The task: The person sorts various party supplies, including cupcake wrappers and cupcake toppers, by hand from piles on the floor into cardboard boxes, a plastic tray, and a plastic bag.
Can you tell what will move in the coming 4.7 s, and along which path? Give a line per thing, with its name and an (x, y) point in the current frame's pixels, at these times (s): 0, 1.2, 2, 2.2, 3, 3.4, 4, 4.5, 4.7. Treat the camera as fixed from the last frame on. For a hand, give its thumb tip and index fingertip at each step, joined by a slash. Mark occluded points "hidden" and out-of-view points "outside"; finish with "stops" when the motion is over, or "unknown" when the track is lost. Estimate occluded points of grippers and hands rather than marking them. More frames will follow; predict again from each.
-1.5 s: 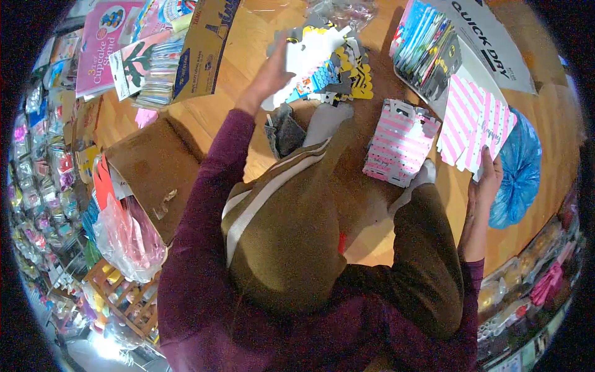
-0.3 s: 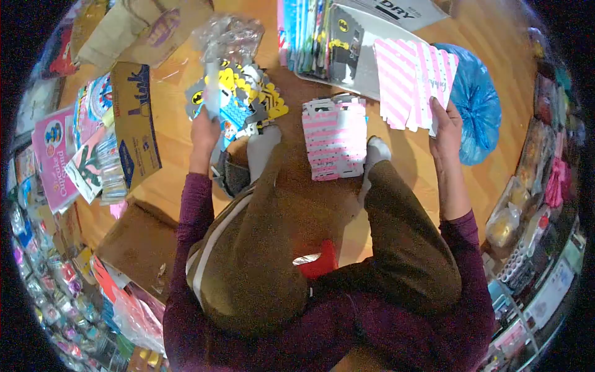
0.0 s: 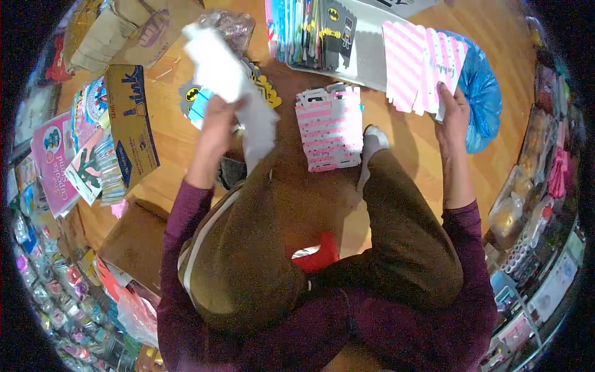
pink striped flat popcorn boxes: (423, 68) (446, 78) (430, 137) (448, 127) (326, 13) (280, 17) (217, 54) stops
white flat die-cut box: (232, 88) (326, 119) (331, 124) stops
blue house-shaped flat gift box: (199, 107) (199, 107) (199, 107) (199, 107) (199, 107) (199, 107) (217, 112) (173, 93) (240, 81)
left hand: (249, 102)/(249, 94) (324, 130)/(312, 119) (316, 137)/(310, 141) (301, 110)/(301, 113) (265, 89)/(268, 91) (218, 66)/(219, 64) (218, 123)/(192, 94) (172, 95)/(175, 90) (220, 83)/(225, 73)
right hand: (441, 85)/(438, 76) (459, 105)/(458, 95) (433, 145)/(438, 138) (444, 140)/(449, 134) (333, 33)/(343, 37) (328, 39)/(348, 37) (348, 32)/(359, 26) (326, 44)/(324, 38) (279, 68)/(275, 53)

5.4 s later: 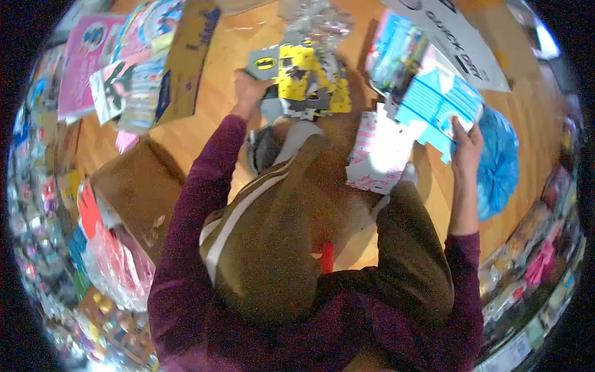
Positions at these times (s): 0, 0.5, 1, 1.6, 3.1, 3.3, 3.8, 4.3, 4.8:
blue house-shaped flat gift box: (439, 104) (412, 140) (380, 153) stops
yellow and gray Batman popcorn box: (280, 76) (268, 71) (304, 65) (419, 111) (407, 108) (407, 105) (369, 83) (379, 106) (424, 107)
yellow and gray Batman popcorn box: hidden hidden hidden (274, 77) (290, 73) (297, 74) hidden hidden hidden
gray Batman popcorn box: hidden hidden hidden hidden (275, 104) (275, 104) (275, 104) (275, 104) (265, 81)
left hand: (271, 81)/(246, 73) (259, 69)/(257, 64) (283, 66)/(283, 58) (282, 78)/(260, 66) (267, 72)/(266, 71) (271, 67)/(275, 64) (321, 61)/(336, 54) (340, 98)/(340, 85) (277, 105)/(280, 72)
right hand: (456, 119)/(456, 111) (429, 144)/(428, 134) (416, 148)/(424, 150) (422, 124)/(423, 117) (415, 123)/(416, 114) (416, 123)/(417, 114) (383, 98)/(385, 86) (396, 110)/(393, 100) (439, 115)/(436, 108)

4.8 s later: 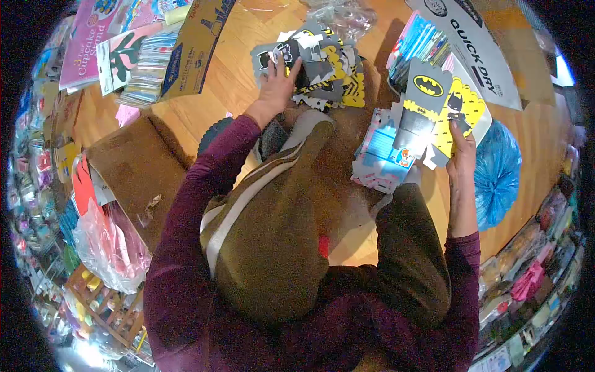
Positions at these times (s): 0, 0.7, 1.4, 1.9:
gray Batman popcorn box: (280, 65) (286, 38) (267, 44) (325, 70)
left hand: (289, 91)/(297, 57) (260, 62)/(276, 44) (239, 50)/(246, 33) (292, 62)/(309, 32)

